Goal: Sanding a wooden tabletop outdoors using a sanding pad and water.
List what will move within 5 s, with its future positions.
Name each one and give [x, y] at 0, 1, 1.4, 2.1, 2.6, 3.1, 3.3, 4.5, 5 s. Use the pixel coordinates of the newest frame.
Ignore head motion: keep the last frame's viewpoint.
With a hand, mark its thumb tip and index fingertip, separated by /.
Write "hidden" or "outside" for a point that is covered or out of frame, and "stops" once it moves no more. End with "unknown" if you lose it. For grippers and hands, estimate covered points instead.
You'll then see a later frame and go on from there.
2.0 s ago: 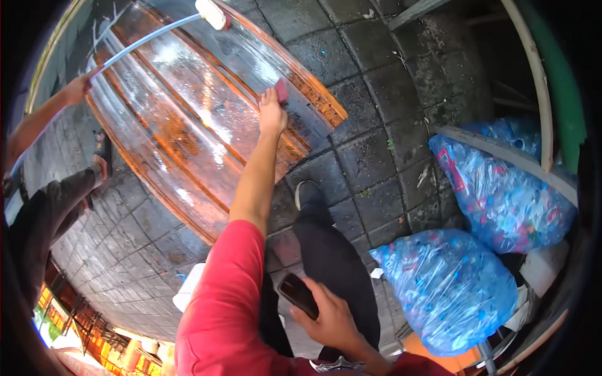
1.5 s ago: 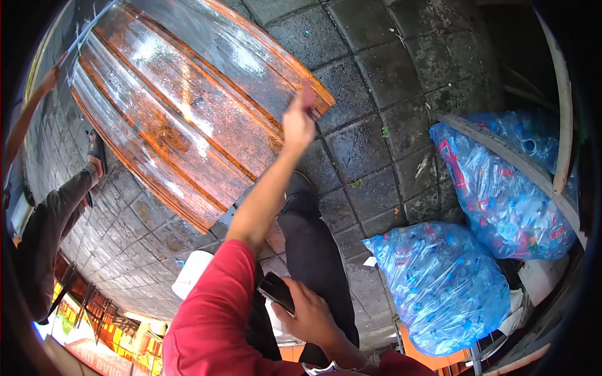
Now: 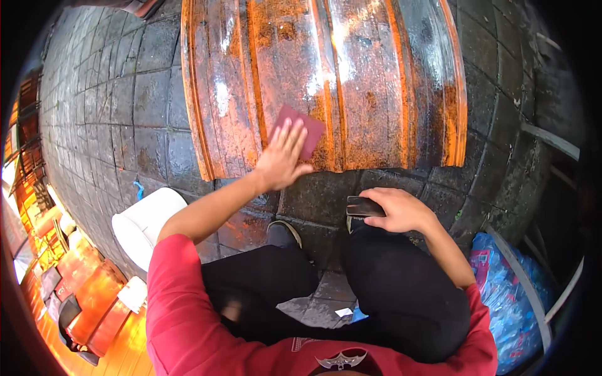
maroon scouring pad: [297, 133] [275, 96] [214, 185] [202, 205] [208, 195] [202, 206] [200, 201] [201, 209] [208, 205]
small black scrub brush: [366, 208] [331, 141] [327, 162] [282, 102] [278, 172] [258, 131] [253, 81] [287, 156] [305, 138]
left hand: [313, 164]/[303, 128] [261, 110]/[267, 98] [203, 188]/[210, 178] [194, 211]/[200, 202] [199, 199]/[204, 187] [192, 208]/[199, 200] [191, 206]/[198, 198] [193, 209]/[198, 198] [198, 207]/[204, 196]
right hand: [369, 221]/[364, 198] [344, 141]/[320, 143] [327, 163]/[322, 160] [278, 104]/[275, 102] [288, 184]/[274, 174] [270, 126]/[249, 135] [261, 100]/[244, 104] [291, 143]/[278, 139] [315, 145]/[301, 147]

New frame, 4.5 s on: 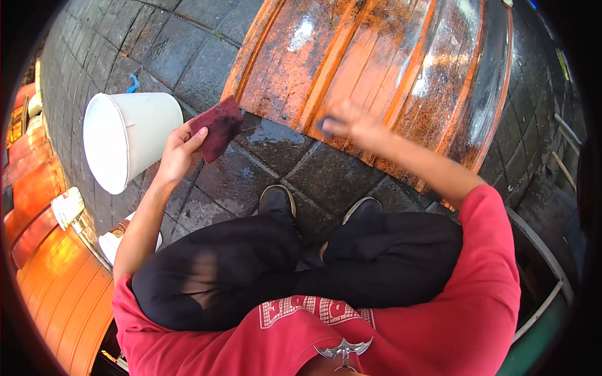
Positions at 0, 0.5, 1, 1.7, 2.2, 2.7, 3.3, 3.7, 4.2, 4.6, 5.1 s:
maroon scouring pad: [215, 129] [228, 128] [216, 130] [131, 129] [107, 142] [113, 151] [119, 141] [120, 142] [122, 147] [123, 147] [124, 134]
small black scrub brush: [330, 125] [355, 119] [373, 117] [326, 20] [316, 2] [259, 116] outside [275, 33] [234, 93] [243, 70] [268, 9]
left hand: [208, 123]/[217, 116] [217, 124]/[227, 116] [209, 127]/[218, 120] [116, 144]/[118, 131] [103, 147]/[104, 142] [108, 154]/[109, 153] [113, 147]/[114, 141] [113, 148]/[115, 144] [115, 152]/[118, 149] [114, 151]/[116, 145] [117, 145]/[120, 139]
right hand: [343, 116]/[331, 105] [360, 130]/[346, 125] [379, 129]/[364, 124] [339, 33]/[317, 24] [323, 18]/[312, 10] [264, 86]/[263, 78] [319, 9]/outside [275, 55]/[255, 50] [243, 83]/[233, 83] [268, 54]/[246, 65] [275, 37]/[256, 41]

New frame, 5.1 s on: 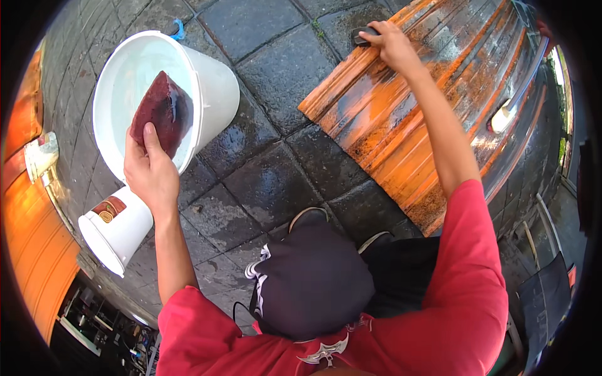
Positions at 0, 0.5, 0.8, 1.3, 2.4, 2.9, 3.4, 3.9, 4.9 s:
maroon scouring pad: [162, 115] [155, 128] [155, 124] [152, 124] [150, 116] [153, 116] [150, 121] [150, 119] [150, 131]
small black scrub brush: [366, 37] [292, 130] [339, 83] [317, 131] [320, 113] [385, 93] [348, 171] [330, 159] [371, 114]
left hand: [149, 129]/[151, 120] [141, 138]/[141, 126] [145, 131]/[145, 120] [143, 131]/[141, 123] [142, 127]/[137, 122] [143, 126]/[140, 118] [141, 131]/[134, 123] [140, 130]/[134, 119] [138, 137]/[134, 129]
right hand: [358, 68]/[338, 61] [315, 123]/[291, 120] [338, 108]/[322, 91] [336, 131]/[318, 118] [333, 130]/[317, 113] [390, 110]/[381, 94] [353, 170]/[344, 163] [345, 161]/[323, 159] [389, 113]/[379, 103]

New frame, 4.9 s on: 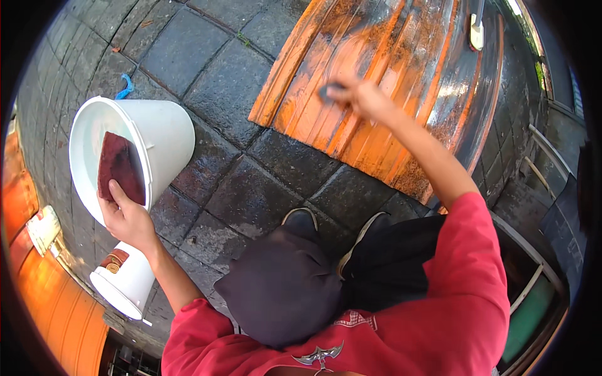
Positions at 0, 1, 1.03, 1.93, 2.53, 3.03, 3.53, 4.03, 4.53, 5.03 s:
maroon scouring pad: [120, 169] [126, 161] [126, 162] [125, 173] [119, 174] [120, 174] [121, 178] [125, 176] [121, 179] [123, 182]
small black scrub brush: [333, 92] [388, 28] [381, 32] [305, 92] [347, 4] outside outside outside outside [312, 12]
left hand: [110, 177]/[108, 172] [115, 172]/[113, 164] [116, 173]/[113, 166] [113, 182]/[112, 178] [109, 182]/[110, 176] [109, 184]/[111, 180] [111, 185]/[113, 180] [114, 185]/[114, 181] stops
right hand: [351, 86]/[337, 79] [402, 40]/[387, 28] [394, 45]/[380, 33] [323, 94]/[310, 84] [347, 24]/[344, 11] [342, 14]/outside outside outside outside [324, 19]/[316, 13]

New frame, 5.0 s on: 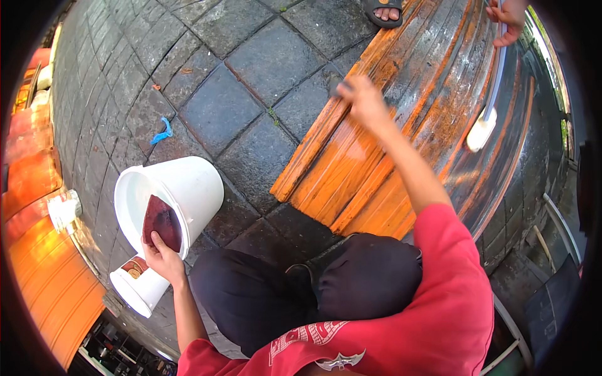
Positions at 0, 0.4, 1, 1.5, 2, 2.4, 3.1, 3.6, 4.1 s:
maroon scouring pad: [162, 225] [162, 223] [168, 215] [166, 217] [163, 217] [159, 216] [159, 225] stops
small black scrub brush: [342, 89] [353, 75] [285, 182] [313, 156] [297, 180] [404, 76] [342, 146] [363, 149] [363, 175]
right hand: [352, 99]/[346, 90] [357, 80]/[357, 77] [290, 179]/[285, 175] [328, 162]/[310, 159] [312, 184]/[295, 183] [397, 86]/[394, 81] [360, 145]/[347, 133] [379, 156]/[367, 142] [388, 167]/[381, 153]

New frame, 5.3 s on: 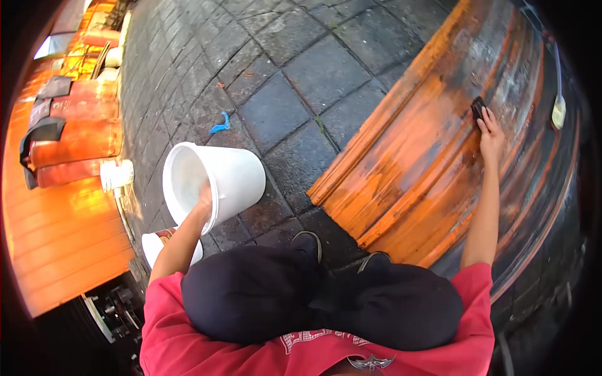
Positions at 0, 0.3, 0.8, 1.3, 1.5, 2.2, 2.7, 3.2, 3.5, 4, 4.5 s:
maroon scouring pad: [169, 192] [160, 186] [421, 156] [460, 101] [426, 169] [431, 153] [436, 53] [438, 95] [439, 112] [405, 136] [399, 127]
small black scrub brush: [479, 110] [440, 183] [452, 196] [448, 185] [453, 191] [453, 191] [443, 186] [414, 190] [482, 108] [461, 133] [429, 168]
left hand: [204, 182]/[209, 180] [151, 167]/[162, 153] [403, 166]/[417, 158] [471, 135]/[465, 101] [428, 193]/[435, 160] [428, 173]/[434, 149] [441, 72]/[439, 54] [440, 114]/[444, 98] [440, 127]/[444, 111] [402, 155]/[407, 135] [405, 146]/[407, 133]
right hand: [473, 117]/[475, 105] [435, 191]/[442, 174] [446, 198]/[460, 188] [449, 196]/[457, 187] [451, 200]/[459, 191] [451, 204]/[459, 191] [444, 204]/[452, 189] [427, 209]/[428, 185] [485, 126]/[486, 111] [458, 159]/[461, 137] [434, 187]/[439, 169]

